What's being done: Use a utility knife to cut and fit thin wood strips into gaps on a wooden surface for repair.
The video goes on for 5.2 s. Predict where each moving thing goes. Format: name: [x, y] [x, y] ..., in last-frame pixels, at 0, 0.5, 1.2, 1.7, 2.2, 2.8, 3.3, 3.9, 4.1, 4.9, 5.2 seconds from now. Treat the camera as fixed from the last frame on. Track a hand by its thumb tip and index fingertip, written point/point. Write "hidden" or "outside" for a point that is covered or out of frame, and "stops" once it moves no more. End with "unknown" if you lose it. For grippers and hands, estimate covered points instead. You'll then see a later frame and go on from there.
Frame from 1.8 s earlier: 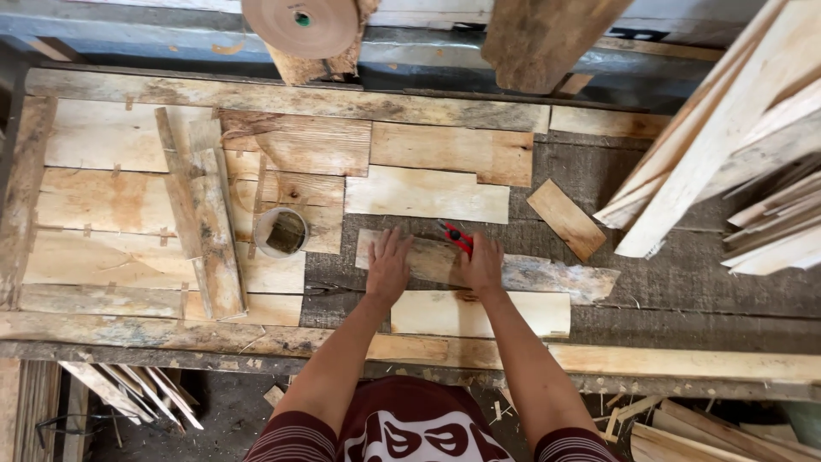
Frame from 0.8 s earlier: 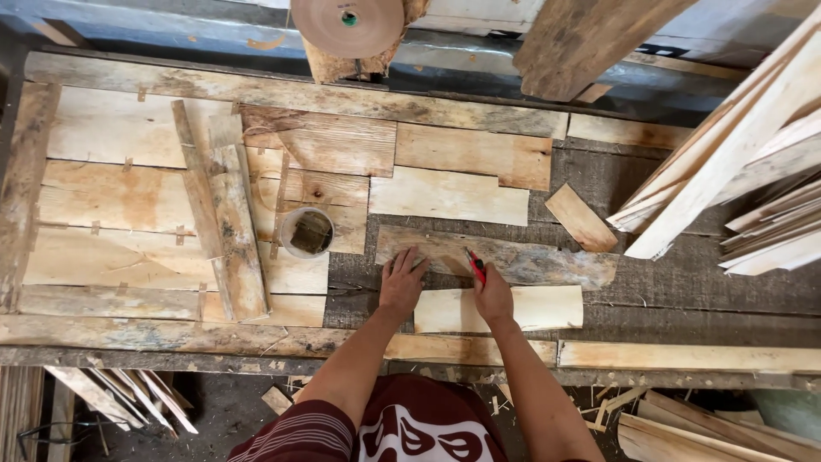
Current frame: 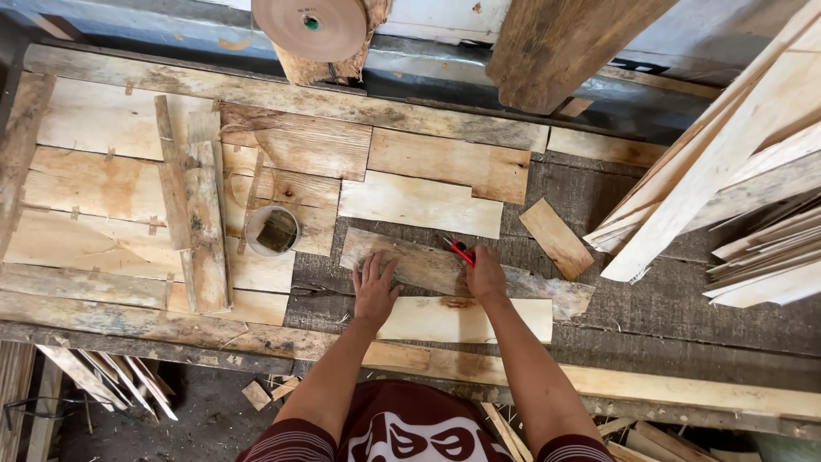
red utility knife: [462, 253] [463, 235] [463, 280] [455, 257] [448, 252] [493, 237] [489, 235] [488, 236] [489, 235] [510, 264] [509, 245]
long grey weathered wood strip: [464, 272] [465, 260] [463, 261] [466, 260] [465, 259] [461, 257] stops
left hand: [401, 287]/[394, 259] [396, 281]/[394, 248] [396, 278]/[391, 247] [387, 277]/[390, 248] [389, 275]/[391, 249] [392, 276]/[391, 246] [396, 273]/[390, 244] stops
right hand: [466, 263]/[475, 254] [465, 244]/[472, 241] [467, 294]/[472, 285] [449, 271]/[470, 248] [446, 275]/[464, 251] [499, 255]/[505, 243] [497, 253]/[500, 241] [495, 250]/[499, 240] [496, 253]/[499, 241] [510, 273]/[521, 257] [511, 257]/[515, 244]

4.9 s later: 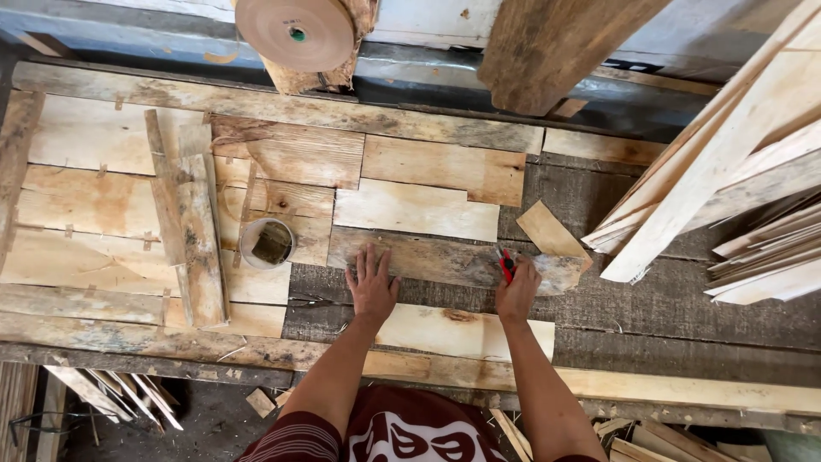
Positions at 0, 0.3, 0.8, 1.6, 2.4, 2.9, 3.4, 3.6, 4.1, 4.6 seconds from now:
red utility knife: [507, 266] [505, 247] [505, 237] [501, 238] [501, 235] [510, 241] [493, 278] [487, 277] stops
right hand: [507, 275]/[518, 258] [508, 258]/[512, 245] [506, 249]/[512, 243] [506, 253]/[510, 242] [506, 250]/[510, 241] [509, 250]/[516, 243] [501, 285]/[505, 262] [499, 289]/[501, 261] stops

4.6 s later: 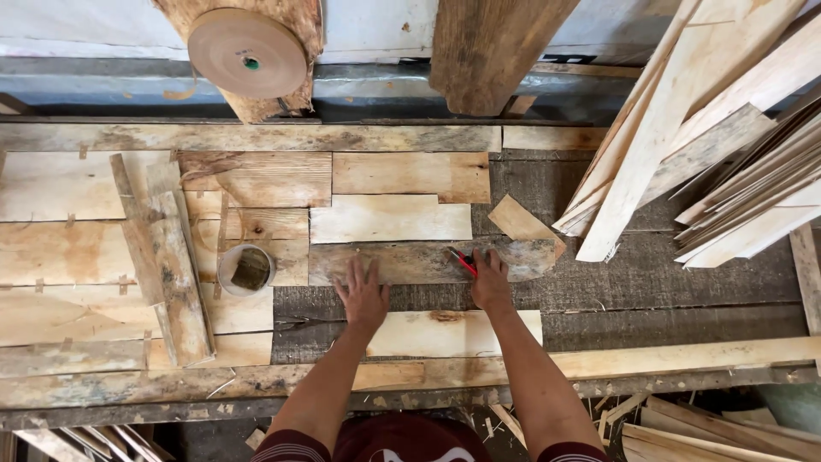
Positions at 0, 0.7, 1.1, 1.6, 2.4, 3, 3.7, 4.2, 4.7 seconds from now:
red utility knife: [466, 264] [465, 261] [476, 255] [506, 256] [474, 255] [472, 253] [472, 255] [471, 258] [472, 266]
left hand: [388, 283]/[375, 256] [458, 277]/[449, 248] [461, 268]/[456, 238] [460, 263]/[454, 236] stops
right hand: [478, 281]/[477, 248] [476, 277]/[473, 248] [482, 267]/[482, 240] [504, 270]/[501, 271] [473, 273]/[483, 246] [468, 272]/[481, 244] [467, 275]/[479, 245] [467, 281]/[479, 250] [468, 292]/[481, 259]

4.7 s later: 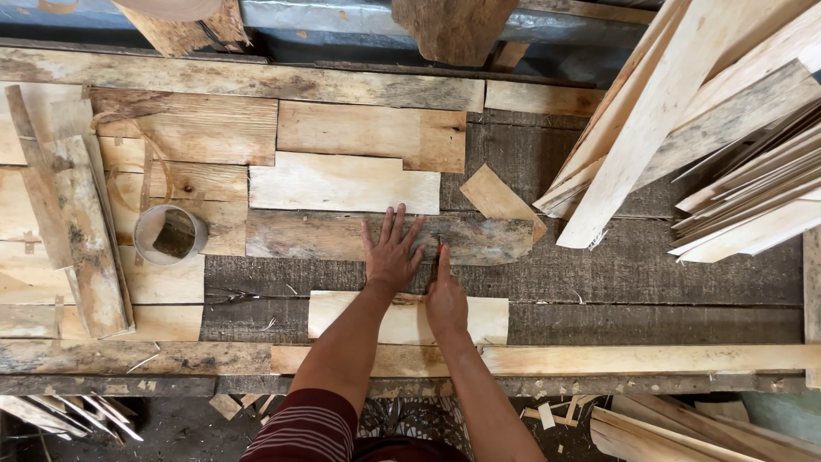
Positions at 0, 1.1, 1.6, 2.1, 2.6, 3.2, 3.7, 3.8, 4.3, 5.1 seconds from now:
red utility knife: [441, 253] [443, 272] [445, 281] [444, 233] [444, 233] [444, 254] [448, 277] [450, 266] [445, 233] [447, 231]
right hand: [435, 282]/[452, 245] [432, 300]/[452, 265] [439, 306]/[456, 272] [440, 256]/[457, 223] [438, 257]/[455, 222] [437, 282]/[453, 245] [441, 303]/[459, 270] [444, 293]/[462, 261] [442, 257]/[457, 224] [438, 256]/[455, 222]

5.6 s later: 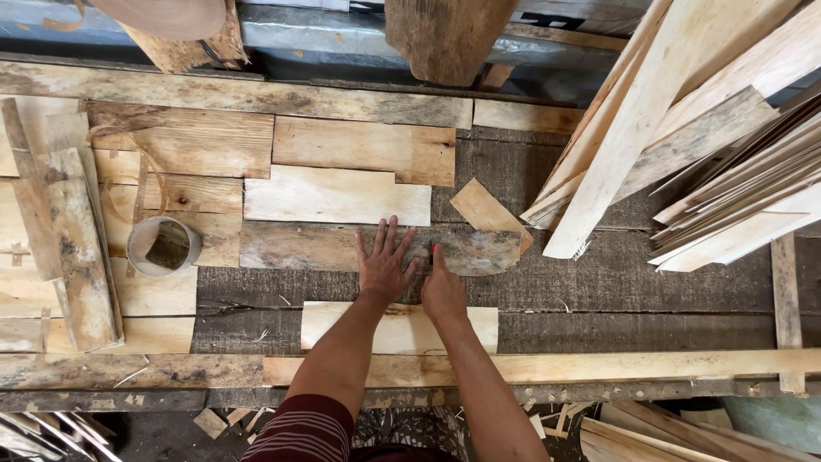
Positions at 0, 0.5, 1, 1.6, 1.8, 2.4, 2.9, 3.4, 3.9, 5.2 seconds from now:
red utility knife: [435, 253] [435, 284] [440, 281] [438, 246] [438, 244] [438, 244] [438, 251] [436, 277] [438, 294] [441, 317]
left hand: [417, 259]/[413, 227] [418, 257]/[413, 225] [425, 272]/[419, 230] stops
right hand: [427, 277]/[443, 244] [428, 317]/[444, 281] [439, 305]/[452, 271] [437, 266]/[448, 233] [436, 267]/[448, 236] [434, 267]/[448, 235] [432, 272]/[445, 240] [431, 304]/[444, 270] [431, 320]/[446, 289] [505, 258]/[517, 259]

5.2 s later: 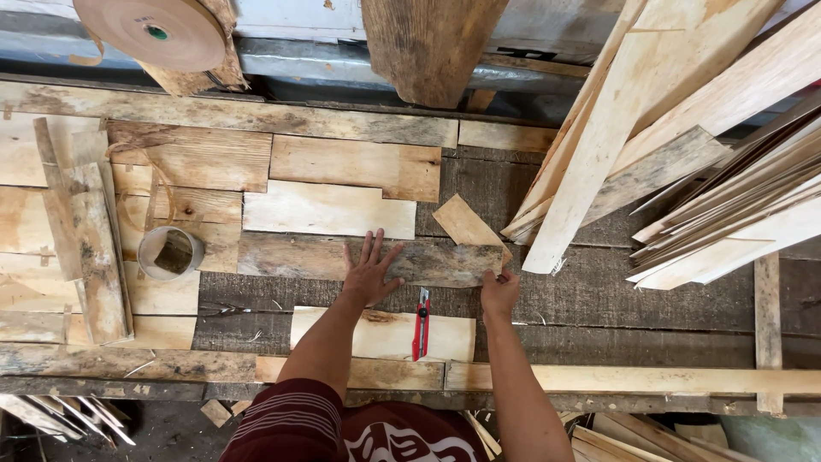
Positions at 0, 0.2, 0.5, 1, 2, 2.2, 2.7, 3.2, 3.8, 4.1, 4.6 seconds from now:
red utility knife: [421, 325] [421, 325] [421, 325] [421, 325] [425, 314] [433, 304] [417, 282] [414, 279] [415, 279] [417, 281] [433, 302]
long grey weathered wood strip: [369, 259] [369, 259] [369, 259] [369, 259] [369, 259] [369, 259] [369, 259] [369, 259] [280, 267] [300, 264] [324, 260]
left hand: [404, 281]/[401, 244] [404, 280]/[401, 244] [404, 281]/[401, 244] [404, 281]/[401, 244] [382, 289]/[367, 262] [346, 294]/[329, 266] [300, 306]/[282, 277] [294, 306]/[279, 275] [295, 304]/[283, 274] [291, 304]/[285, 275] [293, 312]/[284, 309]
right hand: [488, 270]/[500, 271] [489, 267]/[502, 269] [490, 266]/[496, 269] [504, 276]/[508, 275] [417, 323]/[430, 308] [424, 311]/[434, 300] [406, 281]/[420, 268] [403, 281]/[419, 269] [404, 279]/[419, 267] [406, 281]/[420, 269] [424, 306]/[433, 298]

